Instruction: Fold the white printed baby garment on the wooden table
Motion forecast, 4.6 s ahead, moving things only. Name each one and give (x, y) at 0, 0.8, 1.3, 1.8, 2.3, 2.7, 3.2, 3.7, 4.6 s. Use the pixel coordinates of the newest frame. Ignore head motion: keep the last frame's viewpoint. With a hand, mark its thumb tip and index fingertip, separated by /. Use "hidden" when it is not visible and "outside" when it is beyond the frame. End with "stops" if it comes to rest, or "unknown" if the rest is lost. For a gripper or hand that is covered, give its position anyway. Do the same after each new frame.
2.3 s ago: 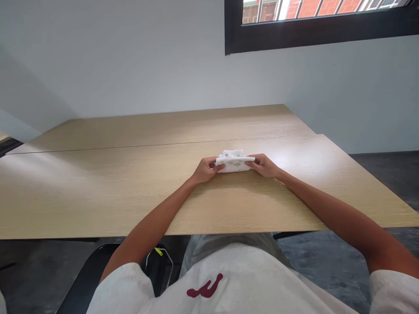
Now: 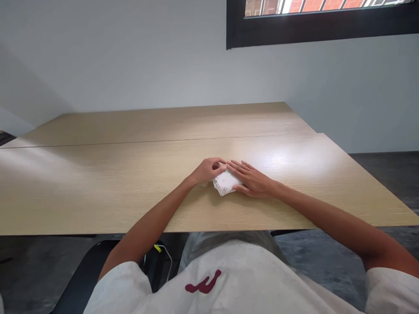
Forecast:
white printed baby pants: (228, 181) (239, 185) (240, 176) (235, 171) (234, 169) (233, 164) (232, 159) stops
left hand: (227, 169)/(228, 166) (231, 186)/(236, 175) (234, 176)/(236, 164) (227, 178)/(230, 172) (230, 178)/(227, 178) (231, 176)/(233, 174) (231, 176)/(238, 169) (236, 183)/(243, 171) (220, 172)/(224, 166)
right hand: (233, 188)/(226, 166) (238, 175)/(234, 166) (239, 180)/(239, 180) (246, 175)/(238, 173) (240, 176)/(239, 177) (243, 170)/(240, 171) (241, 170)/(238, 168) (243, 169)/(234, 162) (244, 173)/(236, 156)

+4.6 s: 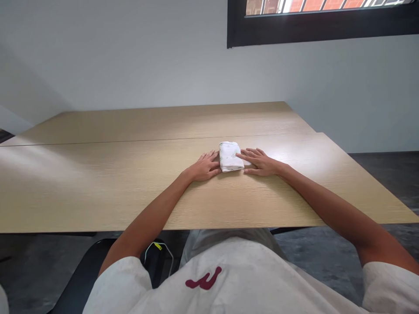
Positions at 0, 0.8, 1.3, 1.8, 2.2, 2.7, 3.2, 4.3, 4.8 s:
white printed baby pants: (231, 157) (224, 157) (228, 161) (225, 163) (223, 167) (229, 171) (234, 174) (239, 180) (258, 177)
left hand: (221, 170)/(225, 165) (220, 160)/(221, 152) (225, 174)/(228, 166) (223, 168)/(225, 152) (222, 163)/(224, 153) (223, 166)/(227, 157) (232, 176)/(235, 164) (232, 183)/(228, 179) (190, 177)/(203, 155)
right hand: (245, 172)/(237, 155) (241, 179)/(231, 162) (246, 163)/(242, 157) (239, 178)/(229, 163) (237, 185)/(228, 163) (240, 172)/(235, 163) (242, 173)/(235, 169) (238, 180)/(243, 178) (270, 152)/(264, 149)

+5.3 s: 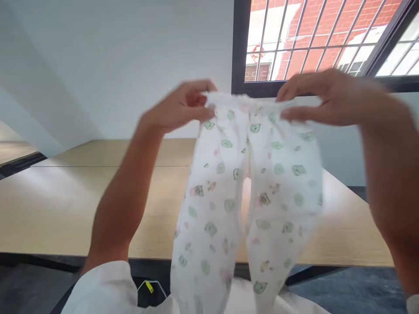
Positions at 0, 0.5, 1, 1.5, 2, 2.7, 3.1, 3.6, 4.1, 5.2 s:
white printed baby pants: (247, 188) (255, 196) (231, 194) (228, 190) (228, 192) (231, 198) stops
left hand: (215, 114)/(218, 110) (255, 217)/(265, 203) (219, 202)/(224, 205) (212, 191)/(212, 182) (209, 189)/(209, 183) (221, 215)/(222, 181) (237, 217)/(241, 195) (231, 228)/(238, 194) (223, 225)/(231, 192) (234, 226)/(227, 222)

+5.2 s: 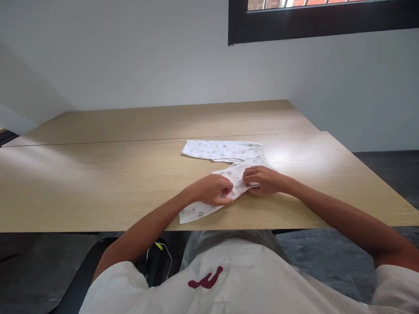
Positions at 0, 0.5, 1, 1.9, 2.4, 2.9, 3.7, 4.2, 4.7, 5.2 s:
white printed baby pants: (229, 173) (229, 173) (227, 165) (227, 170) (227, 170) (227, 169) (229, 167) (228, 164) stops
left hand: (231, 200)/(224, 197) (218, 203)/(235, 197) (200, 178)/(198, 179) (193, 165)/(193, 169) (194, 167)/(191, 167) (191, 162)/(186, 165) (225, 175)/(228, 162) (225, 172)/(225, 159) unknown
right hand: (249, 187)/(249, 190) (262, 184)/(258, 183) (269, 168)/(263, 166) (268, 158)/(272, 160) (264, 155)/(264, 157) (266, 153)/(265, 156) (260, 152)/(259, 154) (243, 176)/(242, 176) (244, 176)/(244, 178) (243, 175)/(242, 172)

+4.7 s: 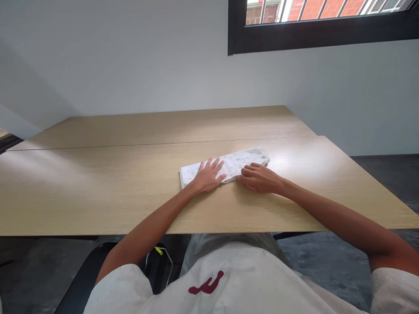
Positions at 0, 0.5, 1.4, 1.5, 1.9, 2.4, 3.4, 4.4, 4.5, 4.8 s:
white printed baby pants: (228, 167) (228, 167) (228, 167) (228, 167) (228, 168) (231, 176) (231, 175) (231, 171) stops
right hand: (244, 179)/(244, 181) (243, 178)/(242, 175) (252, 176)/(247, 177) (252, 177)/(248, 179) (253, 178)/(252, 180) (246, 182)/(249, 184) (237, 187)/(235, 163) (241, 181)/(238, 156) (241, 181)/(238, 156) (243, 178)/(239, 154)

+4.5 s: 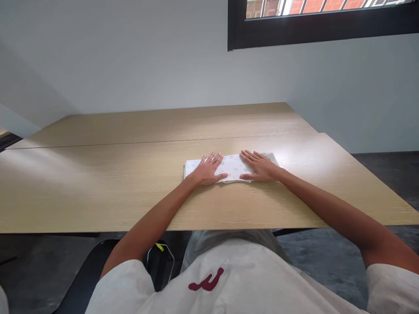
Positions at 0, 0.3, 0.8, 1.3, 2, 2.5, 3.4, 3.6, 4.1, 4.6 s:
white printed baby pants: (231, 168) (231, 166) (232, 166) (232, 166) (232, 166) (232, 166) (231, 166) (231, 167) (235, 178) (235, 175)
left hand: (228, 175)/(224, 157) (222, 167)/(216, 151) (218, 165)/(215, 151) (219, 167)/(221, 156) (218, 172)/(216, 177) (222, 175)/(222, 179) (202, 178)/(200, 178) (205, 182)/(207, 179) (227, 201)/(236, 198) (234, 185)/(238, 173)
right hand: (241, 178)/(238, 154) (242, 175)/(239, 151) (244, 175)/(240, 151) (248, 174)/(244, 151) (248, 173)/(242, 169) (246, 179)/(239, 175) (263, 169)/(267, 170) (257, 170)/(259, 172) (252, 164)/(250, 158) (248, 167)/(244, 164)

